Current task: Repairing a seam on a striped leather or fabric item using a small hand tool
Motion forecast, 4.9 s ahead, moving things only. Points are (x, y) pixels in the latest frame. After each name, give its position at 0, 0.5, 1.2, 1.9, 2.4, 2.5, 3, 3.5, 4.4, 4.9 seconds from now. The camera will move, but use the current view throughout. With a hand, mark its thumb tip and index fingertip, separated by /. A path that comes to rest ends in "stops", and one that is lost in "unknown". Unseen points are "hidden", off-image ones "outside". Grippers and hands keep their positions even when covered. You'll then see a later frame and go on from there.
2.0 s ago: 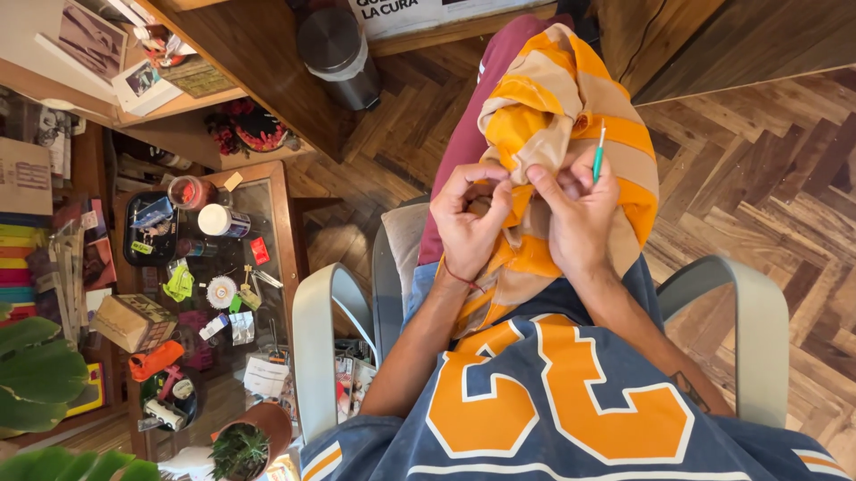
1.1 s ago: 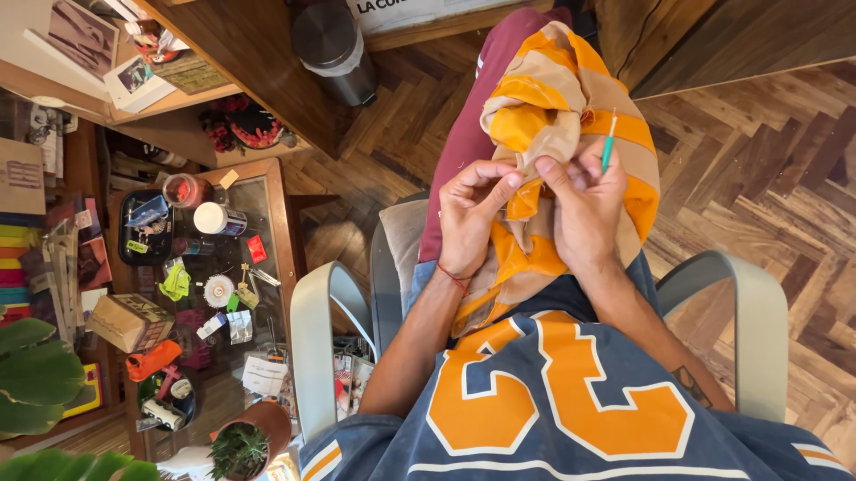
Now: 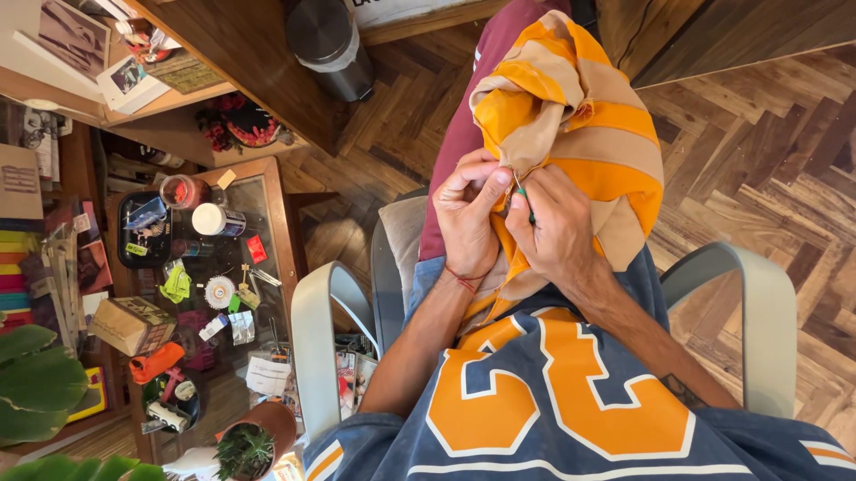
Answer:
green-handled seam ripper: (523, 195) (527, 184) (521, 184) (522, 180) (522, 180) (522, 180) (523, 183) (523, 179) (558, 162) (612, 139)
left hand: (509, 171)/(503, 166) (521, 173)/(515, 167) (512, 172)/(510, 168) (506, 171)/(507, 169) (504, 169)/(504, 165) (503, 169)/(503, 165) (502, 168)/(501, 164) (506, 170)/(505, 166) (483, 162)/(484, 157) (528, 169)/(518, 160)
right hand: (515, 192)/(521, 210) (522, 185)/(522, 199) (512, 186)/(515, 199) (520, 182)/(517, 204) (519, 181)/(525, 207) (519, 182)/(525, 208) (519, 183)/(525, 207) (520, 181)/(523, 206) (548, 164)/(543, 195) (538, 156)/(589, 164)

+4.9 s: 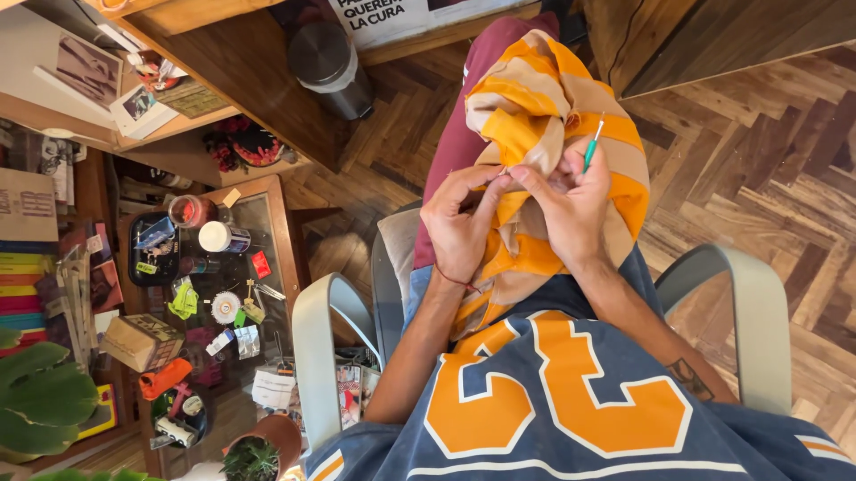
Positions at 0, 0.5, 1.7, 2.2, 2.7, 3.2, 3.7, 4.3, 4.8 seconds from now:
green-handled seam ripper: (593, 147) (587, 145) (521, 197) (521, 196) (516, 193) (517, 188) hidden hidden (579, 152)
left hand: (511, 178)/(501, 170) (500, 182)/(497, 178) (511, 198)/(507, 192) (509, 202)/(507, 195) (499, 196)/(497, 191) (506, 204)/(510, 200) (492, 198)/(489, 193) (507, 201)/(505, 193) (494, 198)/(496, 195)
right hand: (523, 166)/(572, 171) (530, 158)/(573, 172) (519, 199)/(522, 231) (529, 196)/(524, 233) (516, 197)/(525, 229) (526, 192)/(518, 232) (514, 197)/(514, 234) (525, 191)/(520, 229) (536, 173)/(563, 179)

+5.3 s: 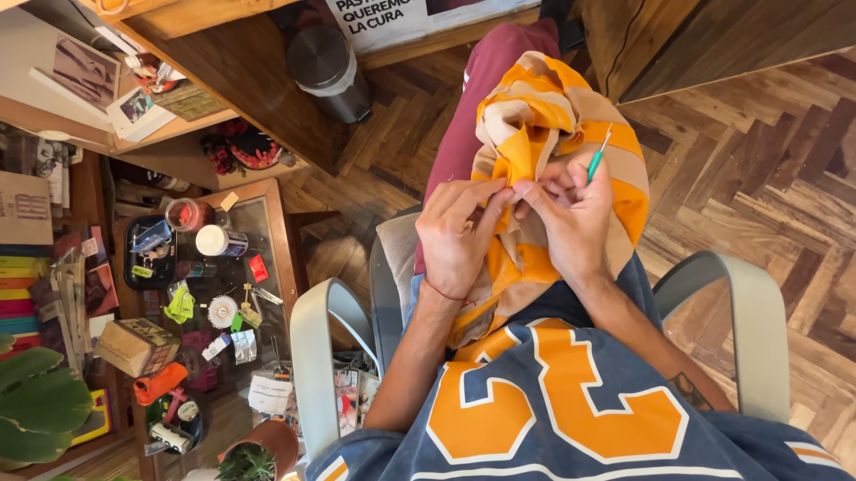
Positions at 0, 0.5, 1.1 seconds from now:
green-handled seam ripper: (598, 156) (602, 149) (522, 217)
right hand: (523, 179)/(571, 182) (533, 176)/(581, 178) (515, 216)/(533, 249)

